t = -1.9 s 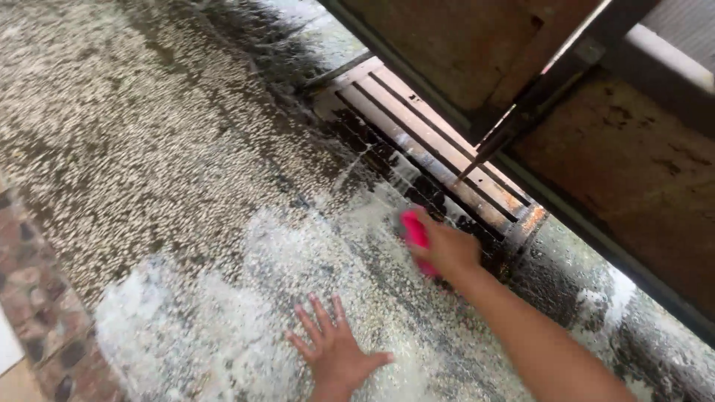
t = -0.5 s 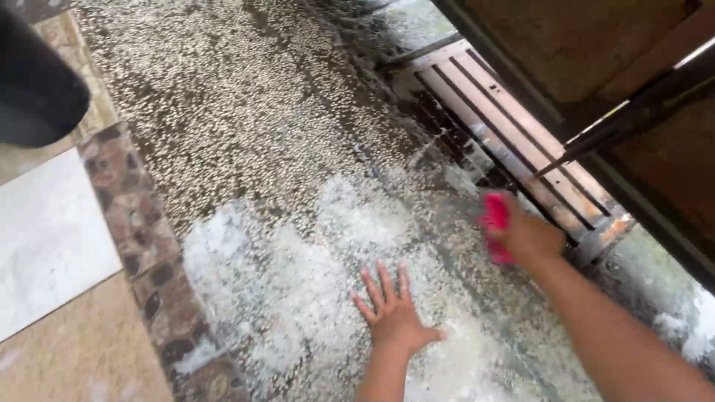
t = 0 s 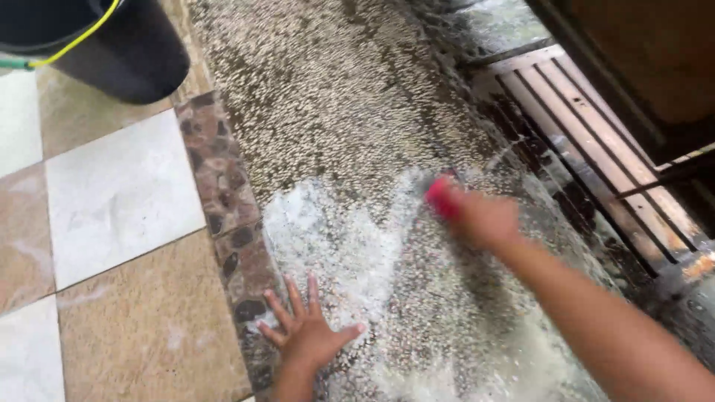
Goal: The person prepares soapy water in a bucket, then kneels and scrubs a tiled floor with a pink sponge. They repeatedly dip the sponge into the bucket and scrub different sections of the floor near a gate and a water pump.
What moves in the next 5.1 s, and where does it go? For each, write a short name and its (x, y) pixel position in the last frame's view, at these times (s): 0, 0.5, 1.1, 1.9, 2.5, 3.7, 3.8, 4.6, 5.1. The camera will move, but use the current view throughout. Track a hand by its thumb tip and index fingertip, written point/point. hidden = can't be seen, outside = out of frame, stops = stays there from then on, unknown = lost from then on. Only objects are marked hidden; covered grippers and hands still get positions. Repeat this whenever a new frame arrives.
pink scrub brush: (442, 199) (420, 173) (462, 202) (630, 364) outside outside (646, 372) (315, 260) (249, 122)
left hand: (363, 331)/(307, 278) (370, 333)/(317, 281) (366, 325)/(313, 272) (427, 333)/(373, 299) outside/(499, 337) (476, 342)/(460, 300) (451, 317)/(433, 279) (304, 339)/(251, 270) (254, 291)/(242, 255)
right hand: (448, 223)/(434, 199) (408, 184)/(419, 163) (447, 212)/(458, 184) unknown

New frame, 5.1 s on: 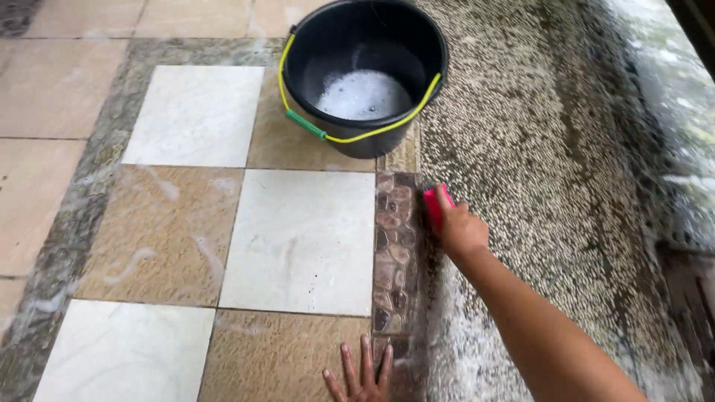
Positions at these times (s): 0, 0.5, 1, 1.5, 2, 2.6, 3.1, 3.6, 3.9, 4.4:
pink scrub brush: (437, 208) (340, 188) (420, 188) (419, 192) (431, 203) (451, 311) (443, 282) (437, 298) (431, 177) (578, 245)
black bucket with yellow handle: (364, 76) (364, 76) (364, 76) (328, 148) (351, 239) (294, 182) (276, 214) stops
left hand: (378, 372)/(389, 342) (390, 367)/(380, 351) (354, 200)/(343, 209) (304, 177)/(279, 187) (327, 203)/(308, 194) (259, 235)/(243, 245) (377, 261)/(379, 261) (399, 252)/(392, 230) (407, 265)/(392, 233) (406, 267)/(375, 231)
right hand: (444, 216)/(441, 197) (344, 217)/(325, 189) (426, 213)/(412, 178) (433, 218)/(415, 183) (430, 217)/(428, 178) (471, 299)/(445, 282) (466, 281)/(442, 255) (460, 294)/(434, 271) (432, 204)/(426, 170) (599, 262)/(616, 248)

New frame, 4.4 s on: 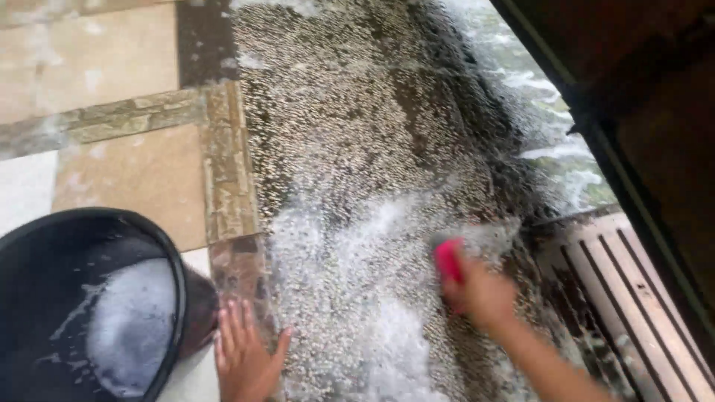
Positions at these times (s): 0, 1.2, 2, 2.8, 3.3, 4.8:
pink scrub brush: (449, 262) (527, 380) (533, 248) (462, 351) (364, 372) outside
left hand: (289, 333)/(243, 304) (392, 309)/(326, 267) (415, 318)/(349, 265) (415, 305)/(368, 259) (305, 350)/(293, 305) (371, 341)/(320, 313)
right hand: (469, 276)/(483, 256) (507, 391)/(506, 342) (524, 255)/(533, 222) (468, 354)/(450, 331) (387, 378)/(357, 354) (422, 377)/(418, 362)

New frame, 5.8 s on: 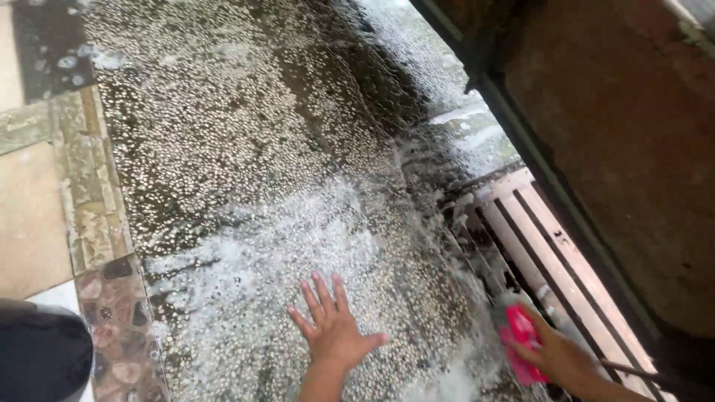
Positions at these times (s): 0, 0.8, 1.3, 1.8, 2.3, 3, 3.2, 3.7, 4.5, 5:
pink scrub brush: (522, 341) (436, 180) (319, 199) (285, 214) (184, 234) (125, 189) (137, 230) (142, 219) (149, 120) (233, 85)
left hand: (385, 336)/(329, 270) (328, 309)/(331, 273) (382, 334)/(331, 273) (348, 321)/(324, 283) (255, 337)/(170, 310) (246, 346)/(187, 318) (189, 355)/(170, 320) (176, 357)/(160, 327) (259, 261)/(131, 228) (253, 263)/(176, 245)
right hand: (503, 335)/(508, 290) (430, 191)/(438, 161) (327, 197)/(324, 203) (300, 227)/(293, 219) (195, 241)/(188, 224) (120, 196)/(147, 193) (156, 233)/(150, 223) (171, 214)/(110, 214) (169, 147)/(166, 126) (238, 116)/(220, 79)

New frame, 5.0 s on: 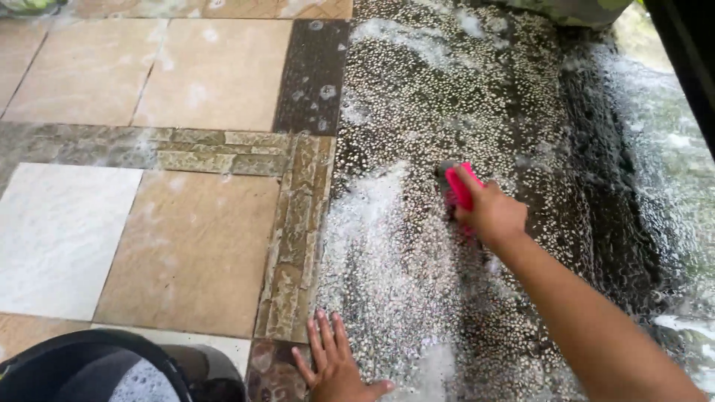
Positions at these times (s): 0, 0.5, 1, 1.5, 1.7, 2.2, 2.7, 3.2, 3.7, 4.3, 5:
pink scrub brush: (463, 190) (583, 244) (535, 261) (534, 250) (541, 303) (524, 320) (428, 262) (367, 283) (359, 258) (361, 254) (393, 394)
left hand: (396, 381)/(332, 315) (381, 380)/(327, 315) (478, 349)/(442, 280) (499, 354)/(442, 277) (497, 350)/(439, 278) (497, 356)/(457, 275) (420, 354)/(404, 329) (356, 379)/(287, 317) (363, 376)/(295, 314) (301, 358)/(294, 324) (345, 314)/(338, 285)
right hand: (451, 221)/(452, 178) (566, 266)/(574, 223) (531, 296)/(534, 248) (525, 276)/(532, 229) (522, 326)/(533, 277) (512, 347)/(509, 305) (442, 273)/(422, 255) (389, 288)/(366, 275) (372, 283)/(367, 249) (361, 286)/(352, 254) (414, 388)/(399, 378)

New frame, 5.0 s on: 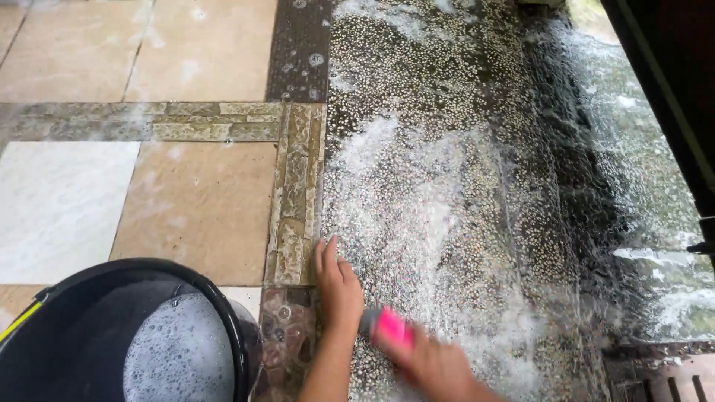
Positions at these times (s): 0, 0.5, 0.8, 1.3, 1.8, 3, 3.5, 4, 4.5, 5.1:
pink scrub brush: (390, 333) (423, 314) (541, 241) (564, 221) (597, 228) (620, 321) (625, 204) (549, 195) (497, 230) (462, 191)
left hand: (342, 258)/(334, 235) (368, 271)/(349, 239) (444, 287)/(416, 238) (495, 296)/(455, 226) (485, 310)/(442, 244) (533, 310)/(512, 239) (529, 320)/(514, 245) (498, 301)/(489, 248) (364, 211)/(351, 167) (210, 225)/(194, 215)
right hand: (409, 328)/(395, 317) (382, 281)/(377, 252) (539, 242)/(538, 257) (566, 215)/(560, 222) (594, 228)/(607, 207) (615, 316)/(623, 319) (609, 210)/(620, 184) (540, 208)/(547, 215) (495, 251)/(493, 209) (454, 218)/(458, 193)

